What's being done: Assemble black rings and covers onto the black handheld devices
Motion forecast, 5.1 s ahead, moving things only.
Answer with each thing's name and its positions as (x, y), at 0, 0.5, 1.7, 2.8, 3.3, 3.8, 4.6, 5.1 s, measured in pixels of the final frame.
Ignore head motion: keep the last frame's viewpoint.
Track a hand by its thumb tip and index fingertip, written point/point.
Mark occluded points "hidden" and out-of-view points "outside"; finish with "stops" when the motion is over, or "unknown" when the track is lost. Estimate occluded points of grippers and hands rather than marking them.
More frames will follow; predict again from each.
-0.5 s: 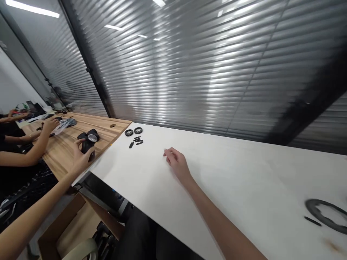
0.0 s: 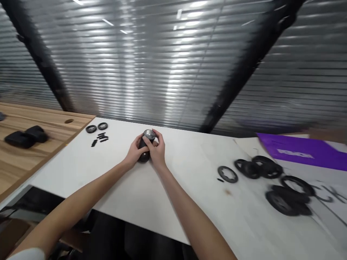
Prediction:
black handheld device: (145, 145) (153, 143) hidden (153, 159) (153, 165) (154, 172) (155, 177) (151, 172)
black ring cover: (250, 170) (250, 170) (226, 153) (165, 151) (166, 157) (166, 161) (167, 165) (163, 161)
left hand: (151, 146)/(147, 134) (149, 141)/(153, 139) unknown
right hand: (145, 138)/(152, 130) (158, 132)/(163, 132) (218, 150)/(224, 158) (164, 138)/(166, 148) (161, 144)/(154, 147) (162, 149)/(152, 151) (161, 145)/(159, 155) (161, 141)/(152, 148)

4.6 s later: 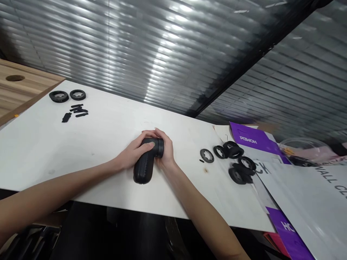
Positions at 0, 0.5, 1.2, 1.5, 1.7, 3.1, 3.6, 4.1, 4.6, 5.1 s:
black handheld device: (145, 159) (142, 154) (140, 153) (140, 152) (141, 153) (143, 158) (141, 150) (139, 145) (142, 148) (140, 150)
black ring cover: (160, 147) (159, 144) (157, 148) (160, 150) (160, 148) (160, 149) (158, 141) (159, 137) (158, 137) (157, 139)
left hand: (154, 142)/(158, 140) (152, 137)/(154, 138) (150, 135)/(151, 143) (151, 134)/(153, 145) (152, 134)/(152, 143) (155, 140)/(161, 139) (151, 130)/(151, 137) (149, 125)/(149, 138) (152, 127)/(150, 138) (150, 132)/(151, 136)
right hand: (155, 126)/(151, 136) (158, 121)/(145, 128) (153, 140)/(145, 133) (154, 140)/(149, 132) (156, 139)/(151, 128) (154, 130)/(146, 139) (155, 125)/(146, 128) (154, 127)/(151, 126) (163, 122)/(146, 127) (155, 123)/(144, 126)

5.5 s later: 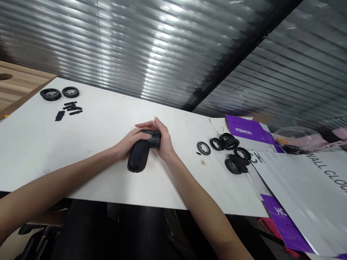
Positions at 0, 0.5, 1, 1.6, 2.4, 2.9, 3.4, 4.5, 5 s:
black handheld device: (140, 152) (142, 156) (138, 160) (137, 160) (137, 159) (134, 155) (135, 157) (132, 127) (132, 126)
black ring cover: (157, 139) (158, 142) (156, 147) (155, 147) (154, 147) (153, 146) (153, 148) (148, 123) (149, 122)
left hand: (154, 135)/(157, 134) (154, 137)/(156, 135) (149, 139)/(155, 139) (146, 138)/(143, 138) (145, 136)/(143, 142) unknown
right hand: (158, 111)/(142, 125) (149, 122)/(140, 135) (151, 129)/(140, 141) (149, 137)/(140, 138) (148, 136)/(133, 137) (149, 133)/(138, 137) (148, 134)/(137, 138) (149, 117)/(144, 125) (148, 120)/(144, 121)

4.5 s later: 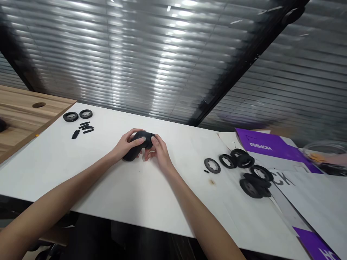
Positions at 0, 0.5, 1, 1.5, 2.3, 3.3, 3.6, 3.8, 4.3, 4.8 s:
black ring cover: (151, 140) (151, 140) (147, 134) (150, 138) stops
left hand: (146, 138)/(144, 134) (144, 137)/(142, 133) (138, 128)/(138, 135) (144, 134)/(141, 138) (142, 133)/(140, 139) (145, 139)/(144, 137) (144, 138)/(143, 136) (143, 137)/(143, 137) (143, 133)/(141, 140) (145, 136)/(144, 139)
right hand: (151, 135)/(148, 142) (150, 138)/(147, 138) (146, 139)/(147, 130) (148, 137)/(146, 136) (145, 141)/(148, 134) (150, 138)/(148, 137) (149, 138)/(148, 136) (149, 139)/(148, 135) (146, 140)/(149, 135) (149, 137)/(148, 137)

